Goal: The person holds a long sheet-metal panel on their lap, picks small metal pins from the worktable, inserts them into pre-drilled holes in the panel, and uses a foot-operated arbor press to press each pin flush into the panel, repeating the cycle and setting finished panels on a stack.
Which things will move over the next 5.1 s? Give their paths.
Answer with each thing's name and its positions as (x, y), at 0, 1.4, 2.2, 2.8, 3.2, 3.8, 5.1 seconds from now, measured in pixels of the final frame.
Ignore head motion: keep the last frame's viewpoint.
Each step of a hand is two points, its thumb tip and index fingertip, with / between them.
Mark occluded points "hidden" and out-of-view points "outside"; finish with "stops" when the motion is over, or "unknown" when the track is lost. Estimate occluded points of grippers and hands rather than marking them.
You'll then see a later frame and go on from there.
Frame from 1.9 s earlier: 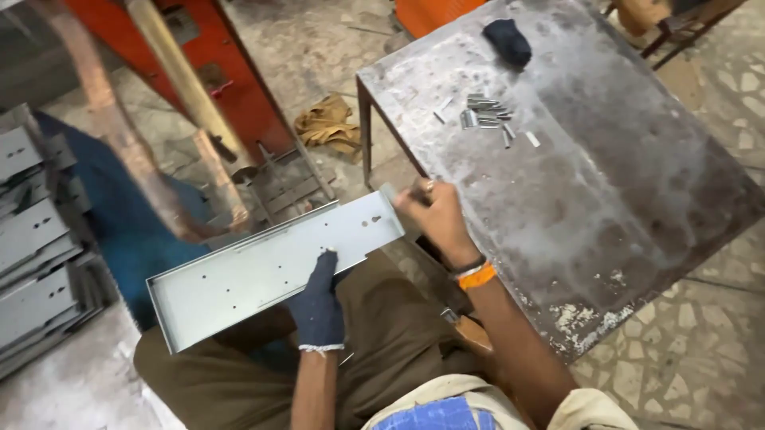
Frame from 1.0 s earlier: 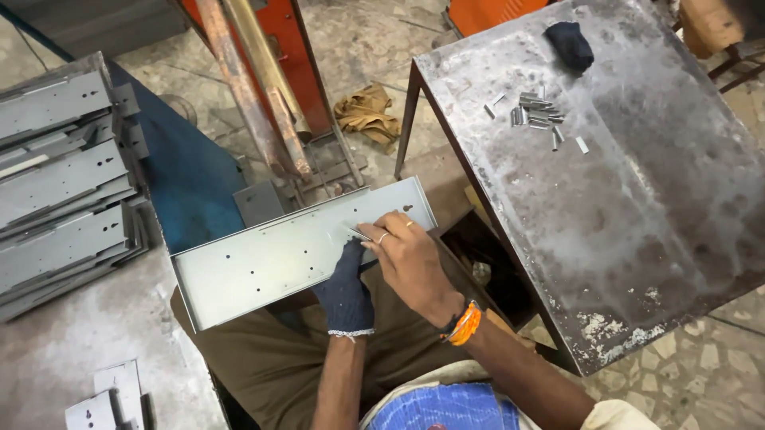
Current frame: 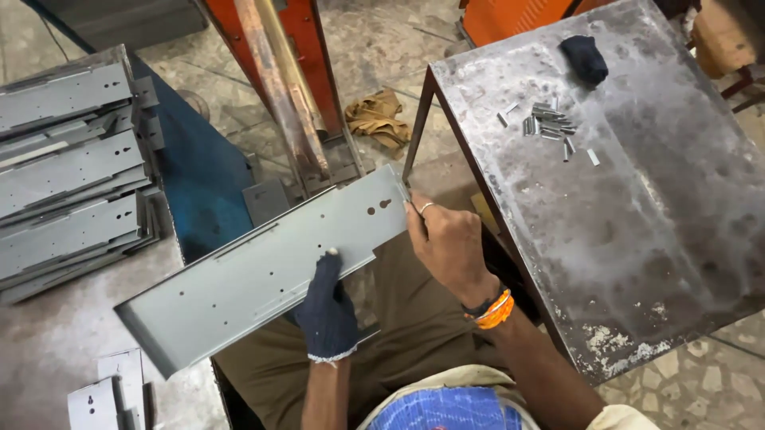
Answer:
long grey sheet-metal panel: (269, 269) (180, 275) (175, 238) (91, 381) outside outside outside
long grey sheet-metal panel: (66, 235) (66, 235) (66, 235) (66, 235) (66, 235) (53, 253) (206, 287)
flat metal strip: hidden (341, 199) (353, 202) (248, 299) (190, 352) (169, 301) (330, 239)
left hand: (331, 287)/(335, 256) (285, 270)/(273, 245) (278, 250)/(266, 216) (241, 307)/(225, 272) outside/(78, 428) (53, 258)/(69, 259) (221, 287)/(225, 277)
right hand: (408, 207)/(412, 198) (334, 200)/(346, 206) (345, 206)/(350, 192) (284, 260)/(308, 269) (202, 359)/(221, 355) (177, 306)/(198, 303) (329, 241)/(333, 250)

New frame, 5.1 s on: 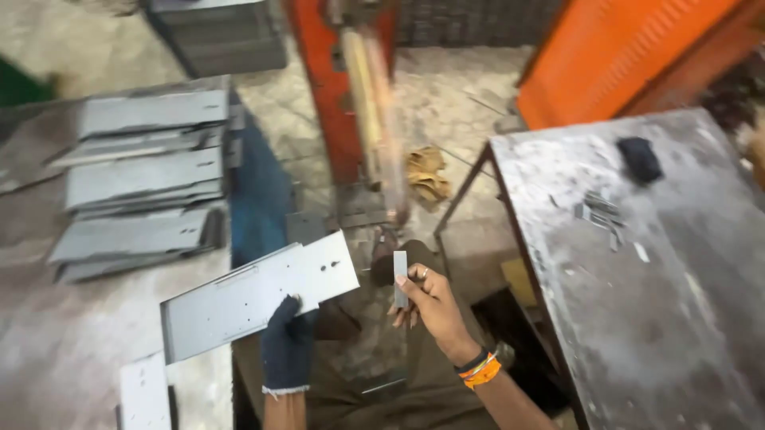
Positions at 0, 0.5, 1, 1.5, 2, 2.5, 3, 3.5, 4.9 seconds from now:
long grey sheet-metal panel: (257, 296) (335, 286) (385, 281) (389, 282) (384, 283) (379, 280) (381, 275) (393, 275) (324, 301)
flat metal strip: (400, 277) (522, 257) hidden hidden hidden hidden hidden hidden hidden
bunch of small metal pins: (600, 214) (600, 214) (600, 203) (603, 260) stops
small metal pin: hidden hidden hidden hidden hidden (495, 270) (471, 282) (482, 284) (494, 241)
left hand: (287, 301)/(291, 292) (401, 302)/(400, 293) (449, 300)/(441, 282) (455, 312)/(462, 296) (442, 320)/(456, 302) (454, 295)/(445, 283) (459, 292)/(450, 280) (457, 304)/(462, 291) (404, 328)/(414, 297)
right hand: (400, 279)/(400, 288) (520, 259)/(514, 263) (604, 192)/(607, 196) (575, 256)/(587, 233) (569, 235)/(581, 238) (505, 274)/(506, 274) (510, 290)/(495, 253) (494, 289)/(494, 283) (502, 263)/(505, 245)

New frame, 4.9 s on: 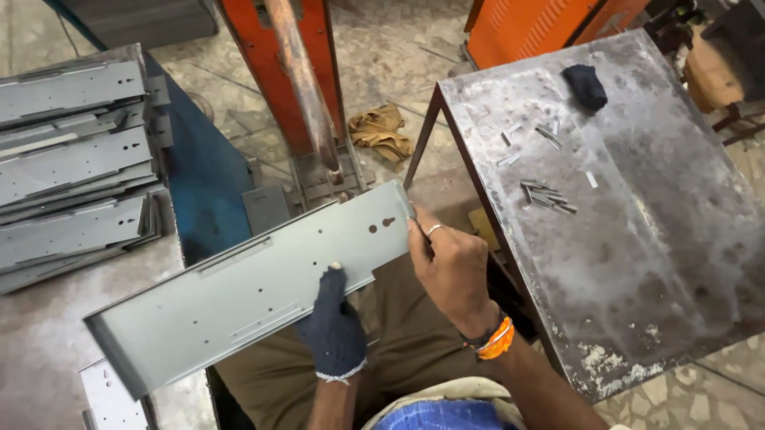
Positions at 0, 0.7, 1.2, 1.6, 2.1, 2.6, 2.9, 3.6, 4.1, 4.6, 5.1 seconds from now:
long grey sheet-metal panel: (257, 287) (172, 263) (161, 243) (153, 221) (143, 252) outside (104, 414) stops
long grey sheet-metal panel: (66, 233) (66, 233) (66, 233) (66, 233) (66, 233) (66, 233) (66, 233) (53, 254) (98, 303) (272, 274) (298, 267)
flat metal strip: hidden (360, 208) (356, 191) (304, 241) (248, 296) (199, 344) (165, 347) (198, 316) (267, 277) (396, 245) (533, 207)
left hand: (337, 303)/(341, 270) (292, 269)/(293, 238) (286, 262)/(293, 225) (276, 237)/(274, 203) (278, 261)/(278, 229) (135, 403)/(139, 391) (157, 366)/(166, 361) (71, 264)/(79, 273) (132, 321)/(113, 303) (310, 286)/(309, 275) (354, 296)/(360, 273)
right hand: (413, 223)/(416, 203) (352, 201)/(355, 185) (347, 193)/(352, 178) (341, 193)/(348, 185) (340, 211)/(353, 202) (213, 348)/(233, 342) (178, 348)/(191, 342) (208, 318)/(216, 319) (273, 282)/(272, 278) (401, 242)/(400, 251) (518, 207)/(526, 209)

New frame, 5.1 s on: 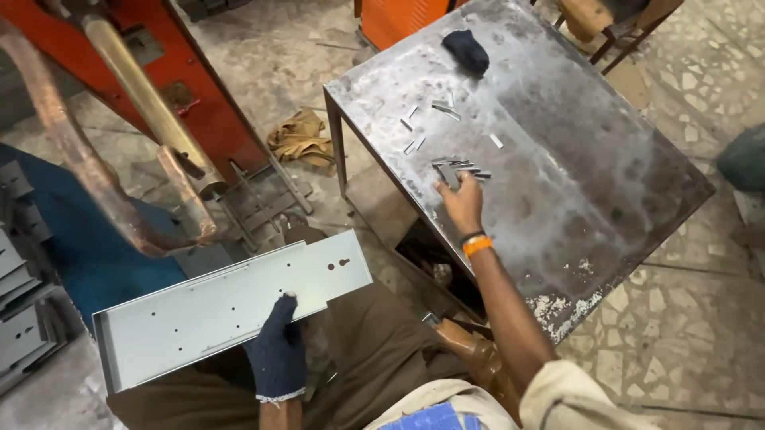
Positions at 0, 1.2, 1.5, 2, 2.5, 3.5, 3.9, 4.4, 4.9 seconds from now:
long grey sheet-metal panel: (229, 311) (244, 302) (247, 303) (253, 308) (242, 316) (151, 360) (80, 358) (121, 350) (81, 327)
flat metal strip: (449, 178) (303, 299) (295, 264) hidden hidden hidden (234, 248) (248, 259) (229, 241)
small metal pin: hidden hidden hidden (260, 285) (260, 287) (250, 231) hidden hidden hidden
left hand: (293, 323)/(290, 300) (291, 323)/(286, 290) (294, 318)/(298, 291) (301, 310)/(298, 286) (297, 318)/(294, 287) (242, 339)/(231, 314) (181, 332)/(162, 301) (209, 341)/(192, 302) (169, 315)/(154, 282)
right hand: (436, 182)/(445, 181) (323, 283)/(292, 284) (295, 290)/(285, 270) (280, 287)/(271, 280) (287, 293)/(271, 280) (268, 253)/(265, 232) (215, 244)/(216, 222) (229, 254)/(238, 242) (215, 244)/(232, 231)

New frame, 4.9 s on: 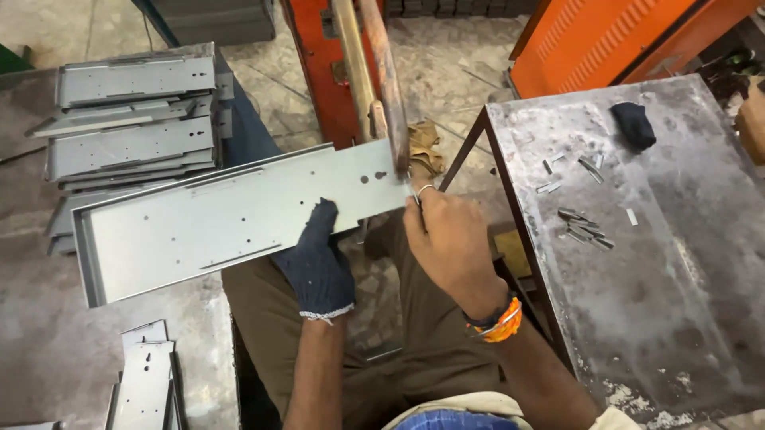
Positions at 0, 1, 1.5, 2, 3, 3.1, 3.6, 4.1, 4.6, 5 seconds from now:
long grey sheet-metal panel: (245, 221) (155, 370) (163, 379) stops
long grey sheet-metal panel: (102, 201) (102, 201) (102, 201) (114, 216) (228, 278) (252, 276) (328, 253) (349, 256) (343, 255) (342, 259)
flat metal strip: (416, 201) (277, 306) (216, 353) (217, 308) (343, 247) (371, 249) (480, 205) (553, 176) (546, 173) (436, 248)
small metal pin: hidden hidden hidden hidden hidden hidden hidden hidden (558, 162) (515, 189)
left hand: (324, 241)/(330, 209) (260, 315)/(253, 286) (117, 403)/(147, 387) (125, 226)/(121, 222) (243, 288)/(246, 274) (278, 284)/(278, 272) (385, 265)/(377, 252) (405, 286)/(413, 260) (407, 261)/(402, 248) (409, 259)/(397, 247)
right hand: (408, 198)/(418, 194) (313, 278)/(324, 278) (228, 368)/(243, 363) (223, 316)/(237, 319) (343, 255)/(344, 263) (373, 252)/(373, 263) (543, 215)/(542, 213) (541, 180)/(559, 175) (534, 182)/(542, 186) (437, 257)/(443, 245)

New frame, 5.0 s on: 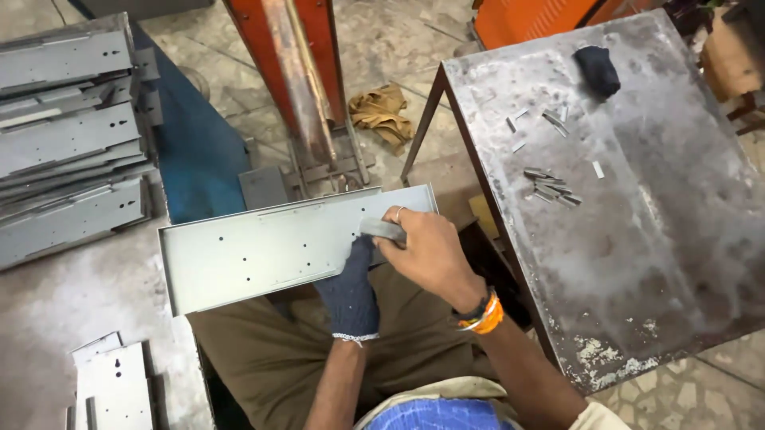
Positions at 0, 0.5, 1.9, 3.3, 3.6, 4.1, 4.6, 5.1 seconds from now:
long grey sheet-metal panel: (296, 248) (293, 253) (156, 250) (159, 215) (101, 263) outside outside outside
flat metal strip: (382, 229) hidden (357, 182) (369, 192) (281, 269) (157, 379) (164, 347) (166, 298)
small metal pin: (465, 159) (360, 231) hidden hidden hidden hidden hidden hidden
left hand: (359, 243)/(346, 232) (359, 255)/(355, 238) (278, 254)/(278, 225) (282, 240)/(280, 204) (263, 259)/(252, 231) (101, 417)/(104, 406) (124, 399)/(129, 396) (66, 265)/(89, 269)
right hand: (384, 239)/(391, 226) (375, 243)/(366, 228) (342, 174)/(354, 183) (357, 186)/(359, 166) (317, 201)/(327, 187) (172, 386)/(194, 375) (176, 355)/(197, 347) (174, 303)/(183, 308)

